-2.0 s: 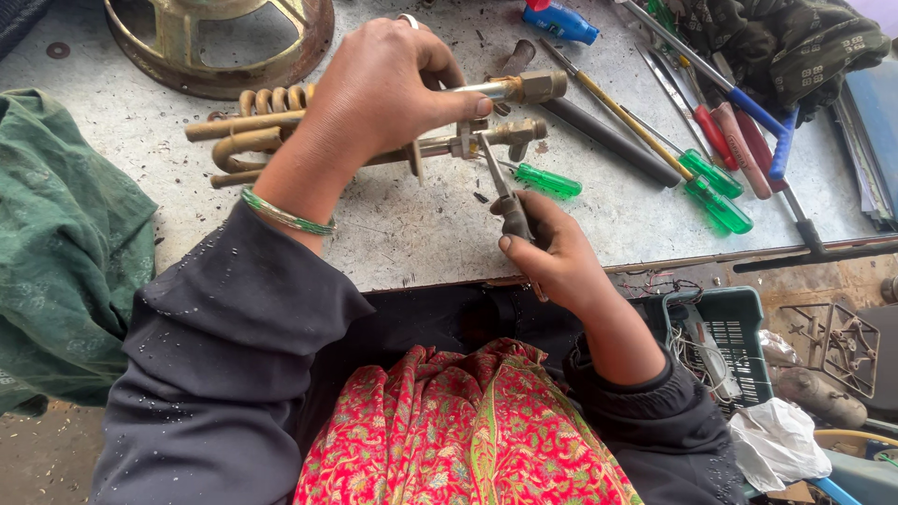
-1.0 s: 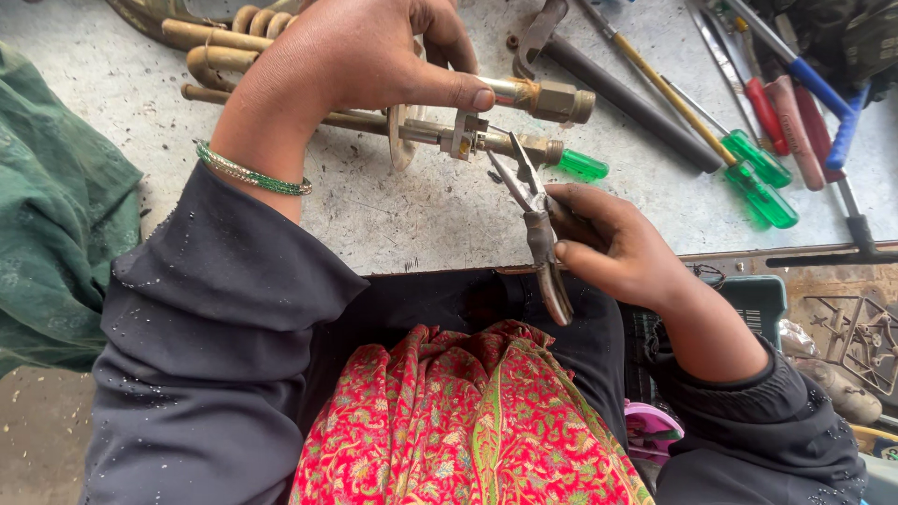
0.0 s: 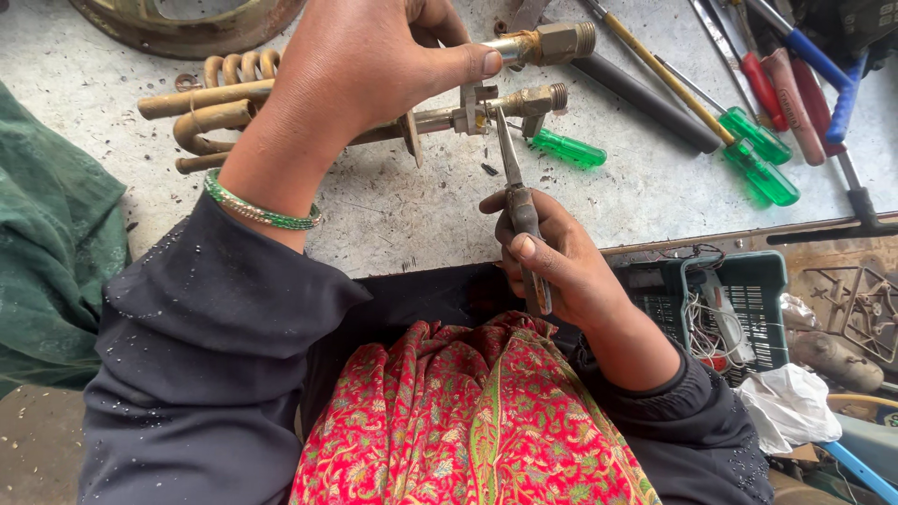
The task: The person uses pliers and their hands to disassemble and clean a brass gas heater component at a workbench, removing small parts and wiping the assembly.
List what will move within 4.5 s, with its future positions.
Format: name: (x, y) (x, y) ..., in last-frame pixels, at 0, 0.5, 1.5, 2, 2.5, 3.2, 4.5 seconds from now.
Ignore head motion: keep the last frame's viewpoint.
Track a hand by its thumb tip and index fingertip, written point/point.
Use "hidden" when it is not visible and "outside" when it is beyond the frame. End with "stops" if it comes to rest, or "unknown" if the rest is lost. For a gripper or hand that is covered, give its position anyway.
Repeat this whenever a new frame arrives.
brass heater assembly with coil: (386, 101) (375, 101) (375, 95) (382, 79) (388, 66) (419, 37) (389, 81)
long-nose pliers: (521, 208) (527, 199) (502, 183) (491, 150) (509, 152) (509, 137) (555, 131)
left hand: (490, 66)/(457, 54) (486, 65)/(445, 55) (486, 35)/(446, 44) unknown
right hand: (520, 241)/(489, 206) (578, 225)/(488, 191) (509, 233)/(525, 152) (452, 229)/(525, 145) (509, 199)/(533, 136) (528, 166)/(518, 111) (556, 125)/(530, 90)

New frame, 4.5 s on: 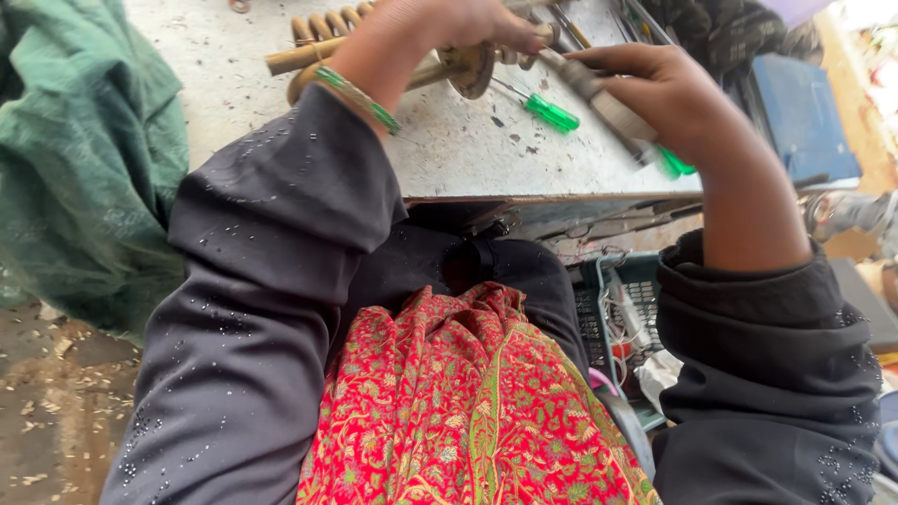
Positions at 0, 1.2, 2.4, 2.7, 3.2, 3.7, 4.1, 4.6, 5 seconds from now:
brass heater assembly with coil: (446, 56) (448, 32) (451, 32) (448, 30) (441, 29) (447, 41) stops
long-nose pliers: (592, 93) (554, 89) (553, 176) (610, 156) (613, 134) (590, 112) (566, 115) (549, 115) (555, 107)
left hand: (532, 50)/(490, 40) (523, 77)/(542, 24) (528, 61)/outside (534, 1)/outside (508, 37)/outside (527, 28)/outside (528, 20)/outside (525, 20)/outside (527, 17)/outside
right hand: (598, 85)/(573, 65) (535, 141)/(567, 64) (558, 189)/(547, 160) (617, 163)/(613, 132) (614, 141)/(615, 109) (593, 150)/(599, 103) (559, 124)/(568, 75) (559, 107)/(530, 84) (527, 116)/(513, 115)

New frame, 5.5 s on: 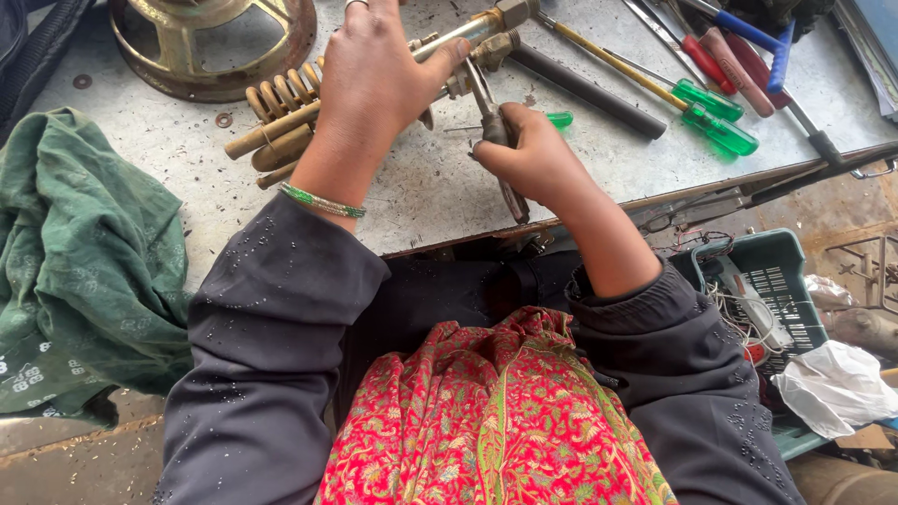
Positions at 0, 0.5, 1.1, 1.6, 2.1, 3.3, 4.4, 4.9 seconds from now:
long-nose pliers: (494, 132) (492, 130) (477, 128) (524, 141) (554, 148) (565, 111) stops
left hand: (464, 50)/outside (463, 45)/(389, 2) (445, 13)/(391, 22) (466, 87)/(465, 28) (478, 79)/(472, 73) (503, 65)/(502, 26) (507, 313)/(512, 305) (445, 251)/(441, 250)
right hand: (480, 151)/(495, 147) (480, 155)/(504, 146) (472, 157)/(496, 140) (519, 157)/(510, 150) (531, 179)/(535, 134) (516, 66)/(516, 53) (548, 12)/(539, 28) outside

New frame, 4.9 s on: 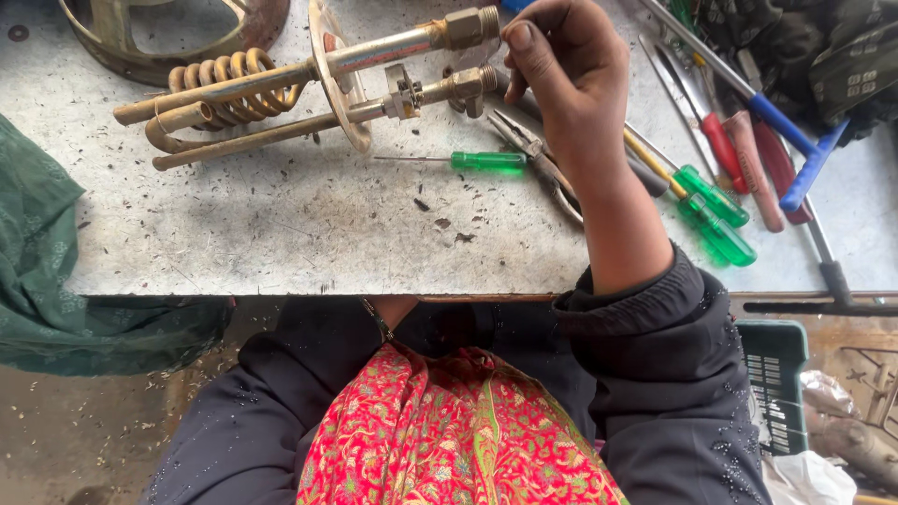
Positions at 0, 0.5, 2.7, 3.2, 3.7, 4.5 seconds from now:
left hand: (414, 267)/(411, 264) (419, 268)/(417, 267) (377, 400)/(384, 383) (166, 381)/(184, 361) (298, 47)/(281, 3) (346, 105)/(366, 26)

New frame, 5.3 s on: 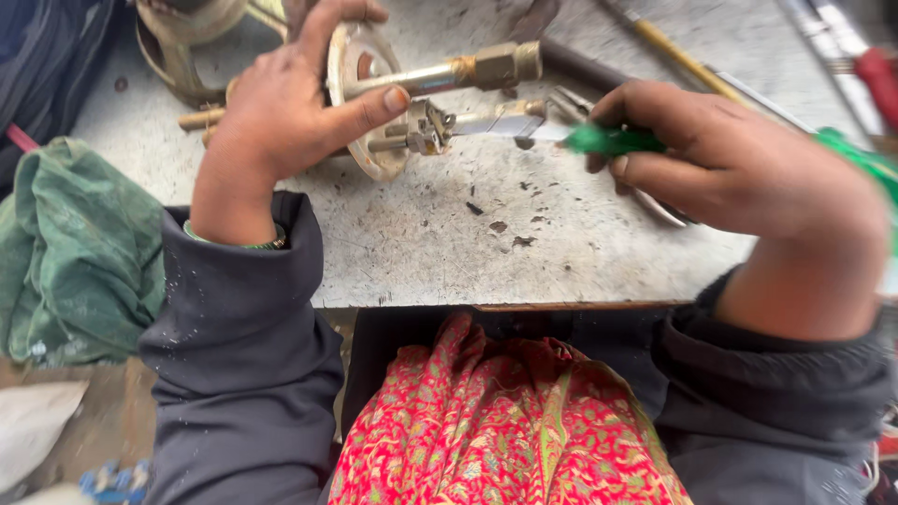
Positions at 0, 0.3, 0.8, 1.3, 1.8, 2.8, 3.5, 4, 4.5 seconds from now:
brass heater assembly with coil: (365, 107) (371, 101) (373, 93) (376, 84) (372, 85) (384, 82) (382, 80) (385, 86) (389, 91)
long-nose pliers: (596, 119) (596, 119) (619, 149) (592, 258) (447, 262) (423, 163) (457, 170) (455, 190) (453, 210)
small green-handled screwdriver: (592, 139) (586, 210) (536, 203) stops
left hand: (400, 106)/(365, 15) (403, 104)/(362, 17) (405, 105)/(363, 11) (409, 87)/(360, 3) (411, 81)/outside (395, 71)/(318, 9) (396, 80)/(323, 10) unknown
right hand: (615, 180)/(589, 139) (577, 234)/(593, 210) (665, 151)/(659, 113) (634, 258)/(659, 191) (517, 243)/(491, 172) (474, 188)/(509, 107) (495, 193)/(524, 141) unknown

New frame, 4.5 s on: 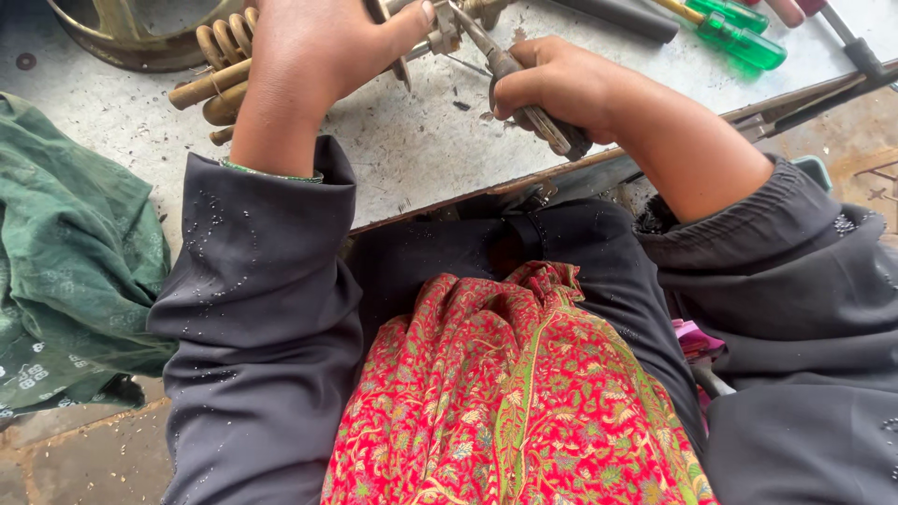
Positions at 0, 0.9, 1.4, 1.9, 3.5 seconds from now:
brass heater assembly with coil: (376, 35) (387, 30) (390, 36) (397, 32) hidden
long-nose pliers: (509, 76) (526, 82) (533, 81) (536, 109) (542, 116)
left hand: (419, 18)/outside (425, 1)/outside (426, 3)/(369, 11) outside unknown
right hand: (499, 105)/(499, 100) (536, 113)/(550, 68) (538, 92)/(548, 54) (541, 149)/(546, 130) (534, 158)/(545, 99)

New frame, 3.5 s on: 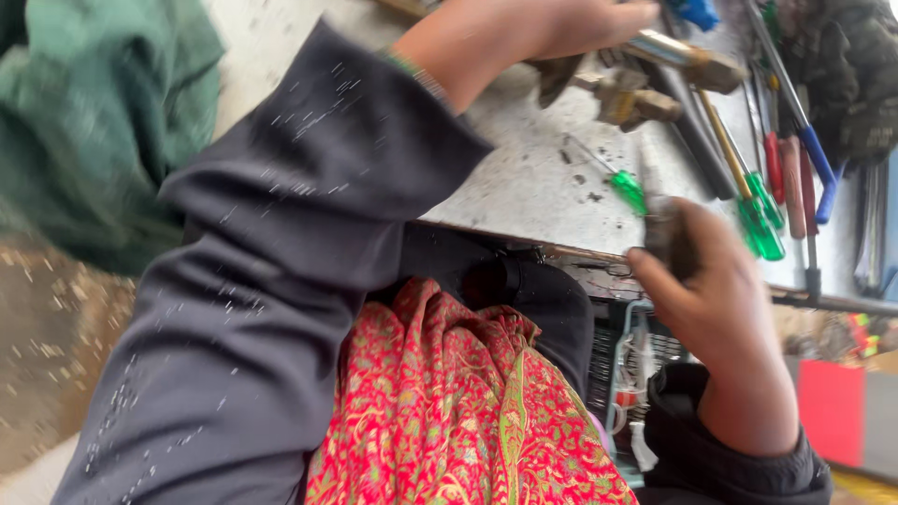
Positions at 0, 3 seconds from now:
long-nose pliers: (659, 224) (647, 203)
right hand: (633, 255)/(666, 211) (633, 237)/(650, 191)

